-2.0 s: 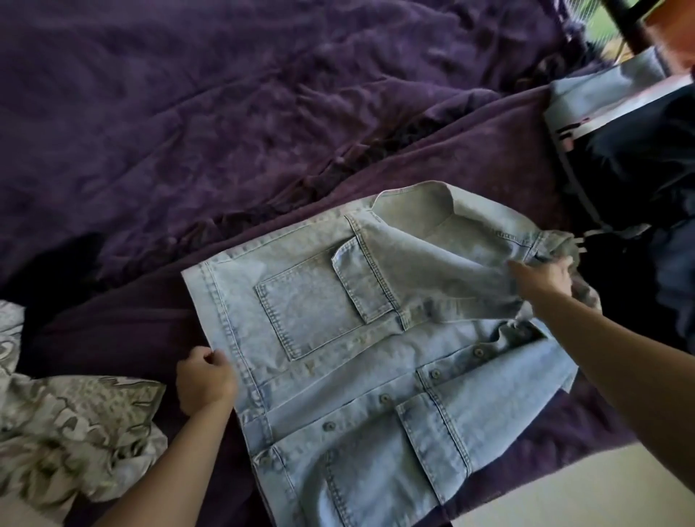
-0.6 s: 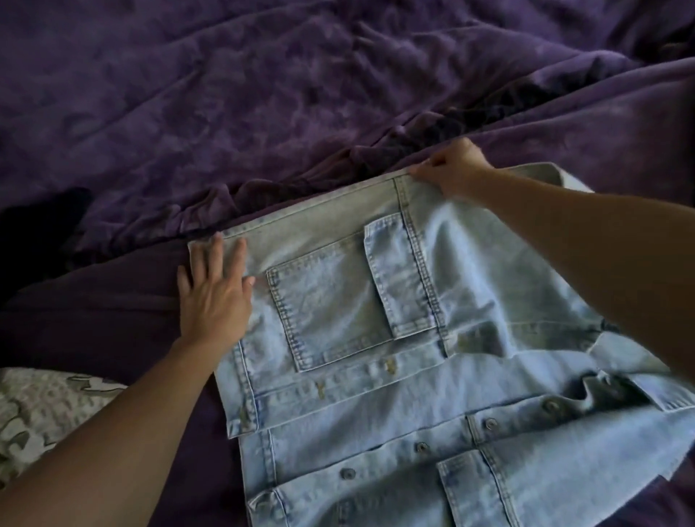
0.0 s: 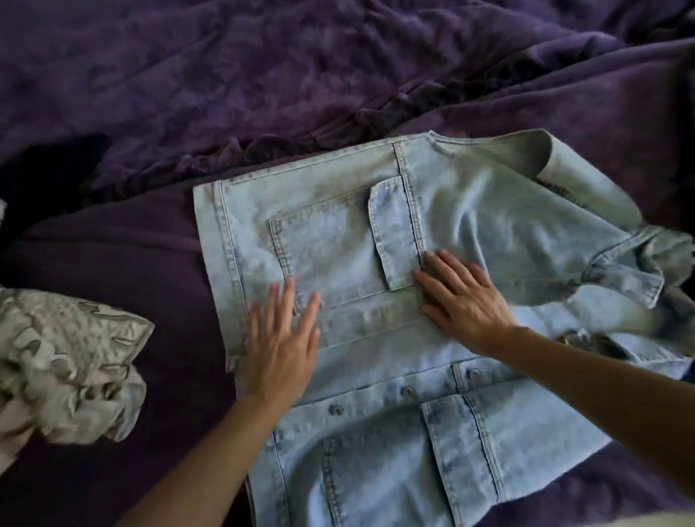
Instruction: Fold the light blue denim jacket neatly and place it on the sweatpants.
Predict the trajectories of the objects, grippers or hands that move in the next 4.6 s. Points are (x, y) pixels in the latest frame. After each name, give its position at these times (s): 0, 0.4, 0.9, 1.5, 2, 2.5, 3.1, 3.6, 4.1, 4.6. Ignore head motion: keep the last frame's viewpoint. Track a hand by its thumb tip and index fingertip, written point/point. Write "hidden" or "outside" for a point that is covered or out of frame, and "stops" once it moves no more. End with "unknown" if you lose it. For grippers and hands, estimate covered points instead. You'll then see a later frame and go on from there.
light blue denim jacket: (434, 331) (444, 353) (442, 371) (444, 348) (453, 339) (462, 322) (457, 324) (457, 329) (494, 362) (464, 252)
left hand: (314, 328)/(309, 294) (329, 477)/(317, 427) (328, 498)/(313, 491) (307, 436)/(291, 393) (459, 442)/(455, 402) (510, 413)/(504, 375) (531, 447)/(518, 413) (457, 479)/(479, 421) outside (191, 224)/(189, 216)
right hand: (424, 302)/(421, 269) (460, 413)/(460, 370) (510, 381)/(503, 341) (527, 336)/(537, 296) (626, 323)/(665, 247) outside/(693, 228) (680, 404)/(670, 386) (631, 466)/(607, 409) outside/(687, 402) (633, 132)/(652, 127)

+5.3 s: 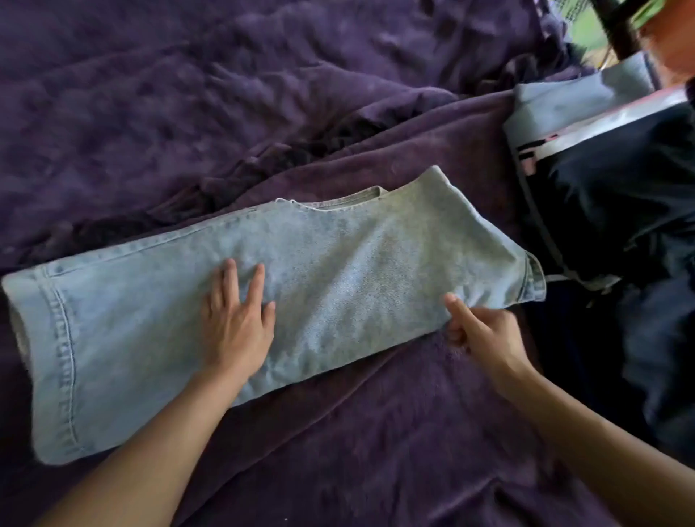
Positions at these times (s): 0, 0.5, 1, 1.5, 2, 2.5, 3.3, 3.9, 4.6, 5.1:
light blue denim jacket: (288, 299) (298, 298) (226, 313) (232, 306) (178, 331) (115, 338) (99, 351) (144, 332) outside outside
left hand: (269, 307)/(255, 270) (303, 403)/(328, 354) (161, 410)/(171, 376) (240, 378)/(257, 327) (177, 403)/(187, 356) outside (110, 481)/(109, 418) (53, 279)/(19, 249) outside (600, 485)/(609, 464)
right hand: (448, 293)/(450, 325) (485, 274)/(493, 285) (301, 340)/(280, 299) (357, 274)/(379, 256) (197, 320)/(223, 307) (14, 408)/(30, 377) (165, 454)/(141, 391) (123, 265)/(183, 221) (177, 513)/(135, 505) outside

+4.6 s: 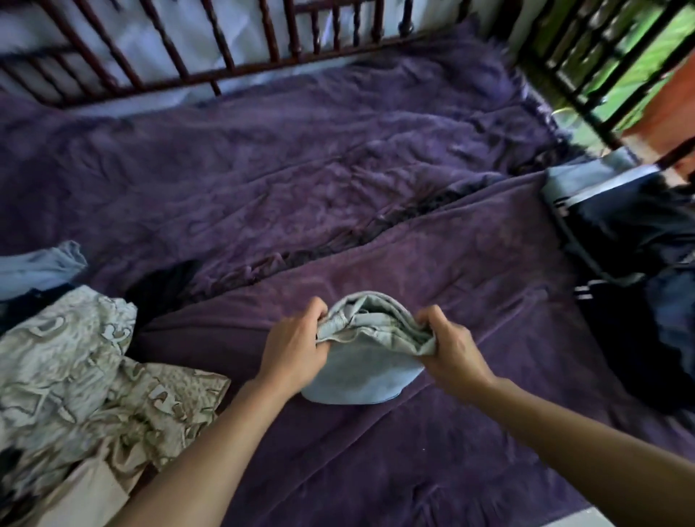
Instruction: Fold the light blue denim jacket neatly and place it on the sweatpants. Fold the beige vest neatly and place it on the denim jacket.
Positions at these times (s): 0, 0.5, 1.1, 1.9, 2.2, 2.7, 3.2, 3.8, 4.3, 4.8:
light blue denim jacket: (367, 353) (666, 303) outside outside stops
beige vest with dark trim: (78, 497) (78, 497) (78, 497) (78, 497) (78, 497) (78, 497) (78, 497) outside hidden hidden
left hand: (327, 335)/(325, 318) (605, 268)/(603, 253) outside (601, 320)/(585, 315) (489, 526)/(473, 521) outside outside outside unknown
right hand: (417, 353)/(416, 328) outside outside (659, 279)/(641, 265) (564, 379)/(545, 363) outside outside/(55, 523) outside unknown

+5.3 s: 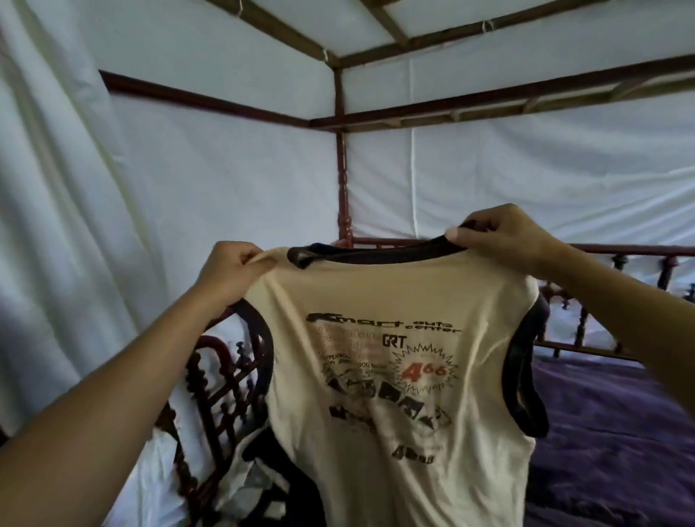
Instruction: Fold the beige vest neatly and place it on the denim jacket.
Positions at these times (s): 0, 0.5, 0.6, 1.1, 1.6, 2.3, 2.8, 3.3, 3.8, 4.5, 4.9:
beige vest with dark trim: (396, 402) (403, 457) (438, 482) outside outside outside outside outside outside outside outside
left hand: (274, 260)/(273, 268) (341, 275)/(351, 274) (390, 292)/(399, 291) outside outside outside outside outside outside outside outside
right hand: (444, 232)/(455, 248) (507, 390)/(511, 410) (562, 446)/(588, 475) outside outside outside outside outside outside outside outside

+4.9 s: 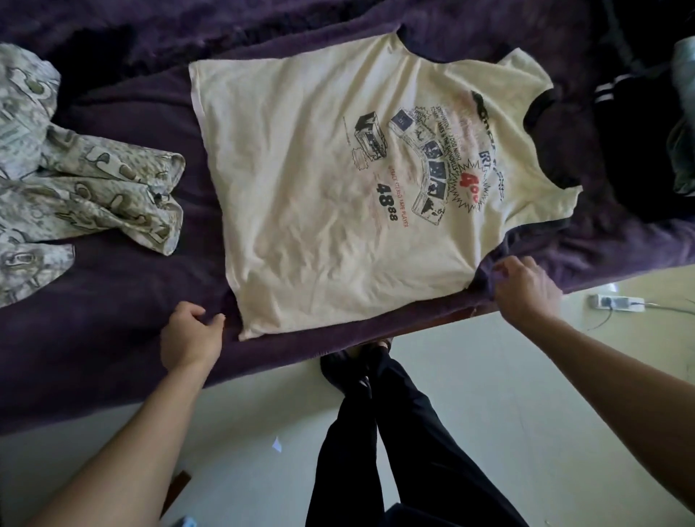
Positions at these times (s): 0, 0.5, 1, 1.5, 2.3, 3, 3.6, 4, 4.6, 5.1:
beige vest with dark trim: (364, 179) (366, 176) (367, 155) (343, 130) (352, 111) (358, 123) (362, 99) (315, 125) (318, 123) (257, 92)
left hand: (218, 315)/(205, 316) (290, 326)/(283, 319) (223, 254)/(223, 259) (176, 54)/(180, 58) (380, 184)/(393, 163) (388, 175)/(396, 156) (389, 188)/(407, 160) (310, 212)/(311, 198) (329, 163)/(336, 136) (229, 184)/(239, 168)
right hand: (498, 277)/(499, 271) (460, 292)/(459, 287) (470, 201)/(469, 200) (403, 20)/(401, 22) (497, 124)/(486, 122) (518, 88)/(528, 105) (511, 11)/(522, 1) (333, 127)/(332, 114) (420, 95)/(427, 102) (246, 59)/(249, 54)

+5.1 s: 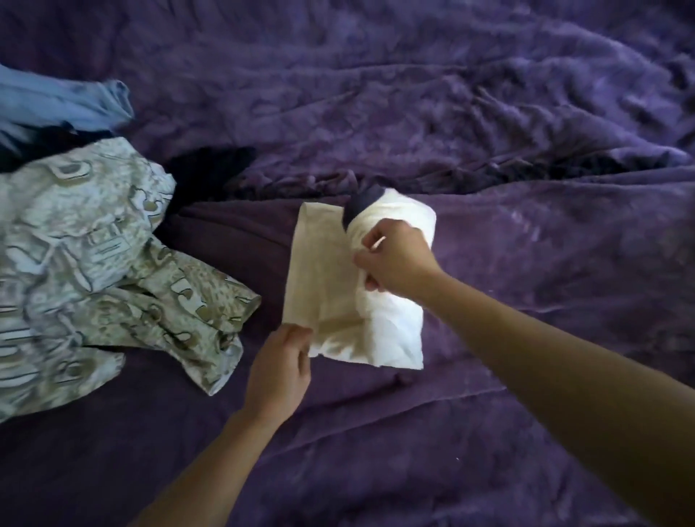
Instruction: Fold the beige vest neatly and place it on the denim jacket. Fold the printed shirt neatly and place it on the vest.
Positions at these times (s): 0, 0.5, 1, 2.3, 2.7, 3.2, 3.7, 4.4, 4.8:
beige vest with dark trim: (361, 288) (337, 290) (352, 289) outside outside outside outside hidden hidden
left hand: (298, 355)/(314, 336) (243, 308)/(251, 298) (328, 246)/(320, 216) unknown
right hand: (359, 253)/(364, 251) (345, 252)/(340, 244) (372, 255)/(399, 226) unknown

